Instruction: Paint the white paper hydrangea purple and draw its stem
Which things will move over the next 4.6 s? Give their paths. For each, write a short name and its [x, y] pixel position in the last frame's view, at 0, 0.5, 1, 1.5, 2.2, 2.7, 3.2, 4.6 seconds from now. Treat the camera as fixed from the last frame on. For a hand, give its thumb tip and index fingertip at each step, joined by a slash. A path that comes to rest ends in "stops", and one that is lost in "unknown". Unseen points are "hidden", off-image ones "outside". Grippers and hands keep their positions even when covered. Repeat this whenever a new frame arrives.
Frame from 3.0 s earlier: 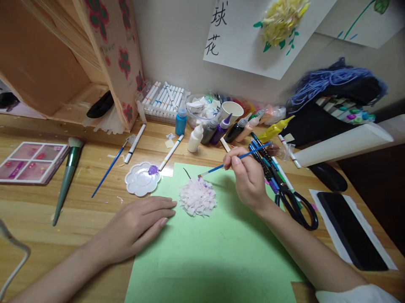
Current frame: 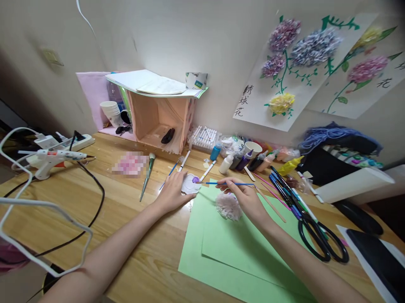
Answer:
blue flat-tipped paintbrush: [227, 183] [190, 169] [179, 169] hidden hidden hidden [179, 162] [179, 162]
thin blue fine-tipped paintbrush: [171, 172] [171, 172] [171, 172] [172, 171] [175, 171] [214, 162] [206, 166] [205, 168]
white flower-shaped paint palette: [190, 183] [178, 176] [178, 176] [178, 176] [178, 176] [184, 176] stops
left hand: [194, 194]/[190, 174] [177, 175]/[170, 166] [161, 178]/[160, 182] [165, 179]/[165, 181] [169, 180]/[169, 184] [193, 187]/[184, 168] stops
right hand: [226, 179]/[218, 183] [192, 177]/[188, 178] [173, 182]/[171, 184] [173, 178]/[172, 179] [179, 175]/[174, 170] [207, 159]/[204, 166] [197, 166]/[198, 172] [199, 169]/[198, 174]

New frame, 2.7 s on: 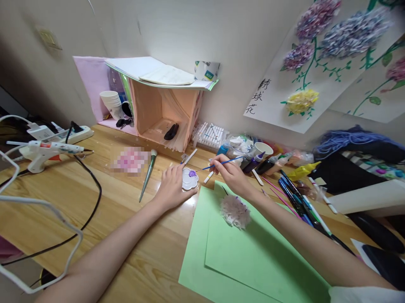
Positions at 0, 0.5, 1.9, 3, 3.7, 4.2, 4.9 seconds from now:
thin blue fine-tipped paintbrush: [221, 163] [212, 167] [211, 170] [218, 169] [221, 169] [308, 193] [298, 203]
left hand: [196, 188]/[187, 167] [194, 188]/[188, 167] [194, 188]/[188, 168] [194, 189]/[188, 168] [194, 189]/[188, 168] [208, 203]/[211, 204] [255, 272]/[247, 272]
right hand: [214, 160]/[211, 167] [203, 167]/[203, 173] [204, 170]/[203, 175] [209, 169]/[207, 173] [215, 168]/[213, 172] [291, 192]/[288, 190] [286, 204]/[280, 203]

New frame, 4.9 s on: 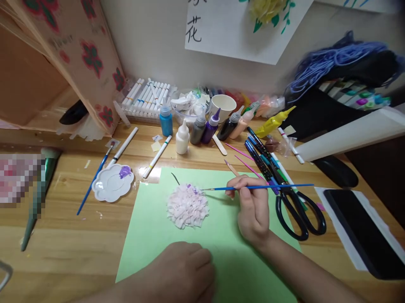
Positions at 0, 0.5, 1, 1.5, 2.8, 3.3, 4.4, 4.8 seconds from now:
thin blue fine-tipped paintbrush: [258, 187] [257, 187] [262, 188] [264, 188] [254, 182] [255, 183] [261, 194] [268, 196]
left hand: [211, 279]/[200, 289] [210, 284]/[201, 293] [207, 286]/[200, 293] stops

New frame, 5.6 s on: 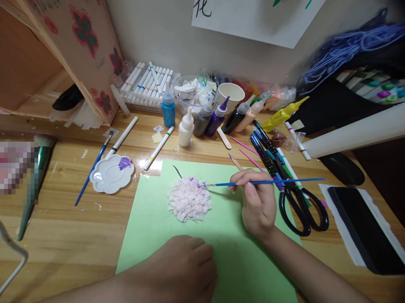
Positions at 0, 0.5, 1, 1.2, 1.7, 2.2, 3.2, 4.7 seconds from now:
thin blue fine-tipped paintbrush: [266, 182] [275, 192] [131, 160] [132, 160] [146, 158] [165, 157] [268, 187] [270, 188]
left hand: [207, 277]/[200, 285] [213, 280]/[200, 281] [216, 275]/[203, 271] [217, 275]/[203, 271] [214, 273]/[200, 272] [212, 270]/[201, 271] [201, 251]/[190, 270] [202, 251]/[190, 270]
right hand: [246, 184]/[238, 186] [253, 186]/[244, 189] [121, 164]/[117, 171] [123, 164]/[119, 171] [137, 161]/[130, 166] [164, 156]/[152, 161] [246, 184]/[239, 188] [247, 183]/[239, 188]

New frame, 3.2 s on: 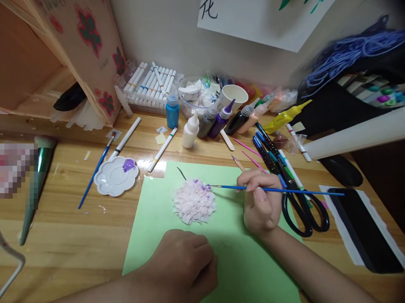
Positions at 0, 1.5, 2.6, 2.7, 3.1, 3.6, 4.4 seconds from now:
thin blue fine-tipped paintbrush: [275, 190] [277, 190] [274, 189] [268, 184] [267, 166] [271, 176] [350, 290]
white flower-shaped paint palette: [116, 176] [116, 176] [116, 176] [116, 176] [116, 176] [121, 176] [198, 251]
left hand: [207, 253]/[197, 272] [208, 253]/[196, 272] [207, 254]/[195, 273] [208, 252]/[197, 272] [161, 220]/[160, 221] [134, 189]/[106, 167] [201, 272]/[203, 228]
right hand: [252, 187]/[246, 191] [253, 186]/[246, 190] [252, 185]/[241, 190] [253, 183]/[244, 188] [261, 162]/[247, 161] [265, 175]/[247, 170] [308, 265]/[302, 268]

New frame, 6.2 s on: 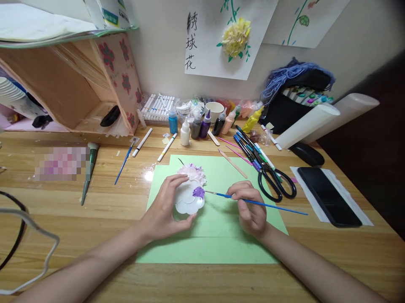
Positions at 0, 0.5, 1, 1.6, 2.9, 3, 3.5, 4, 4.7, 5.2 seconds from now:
thin blue fine-tipped paintbrush: [254, 202] [248, 181] [246, 182] [246, 184] [243, 186] [246, 185] [242, 187] [242, 185] [243, 186] [254, 202]
white flower-shaped paint palette: [189, 197] [193, 207] [196, 213] [196, 212] [196, 212] [196, 212] [196, 212] [196, 212] [196, 212] [189, 196]
left hand: [192, 212]/[192, 180] [193, 224]/[196, 187] [193, 232]/[202, 192] [194, 231]/[201, 192] [192, 231]/[202, 192] [192, 231]/[202, 192] [193, 231]/[202, 192] [193, 231]/[202, 191] [192, 231]/[202, 191] [192, 212]/[188, 177]
right hand: [238, 199]/[232, 200] [237, 179]/[230, 179] [235, 179]/[227, 182] [234, 180]/[227, 184] [231, 183]/[223, 186] [234, 183]/[225, 185] [230, 185]/[222, 186] [230, 183]/[222, 186] [230, 183]/[221, 185] [240, 198]/[231, 199]

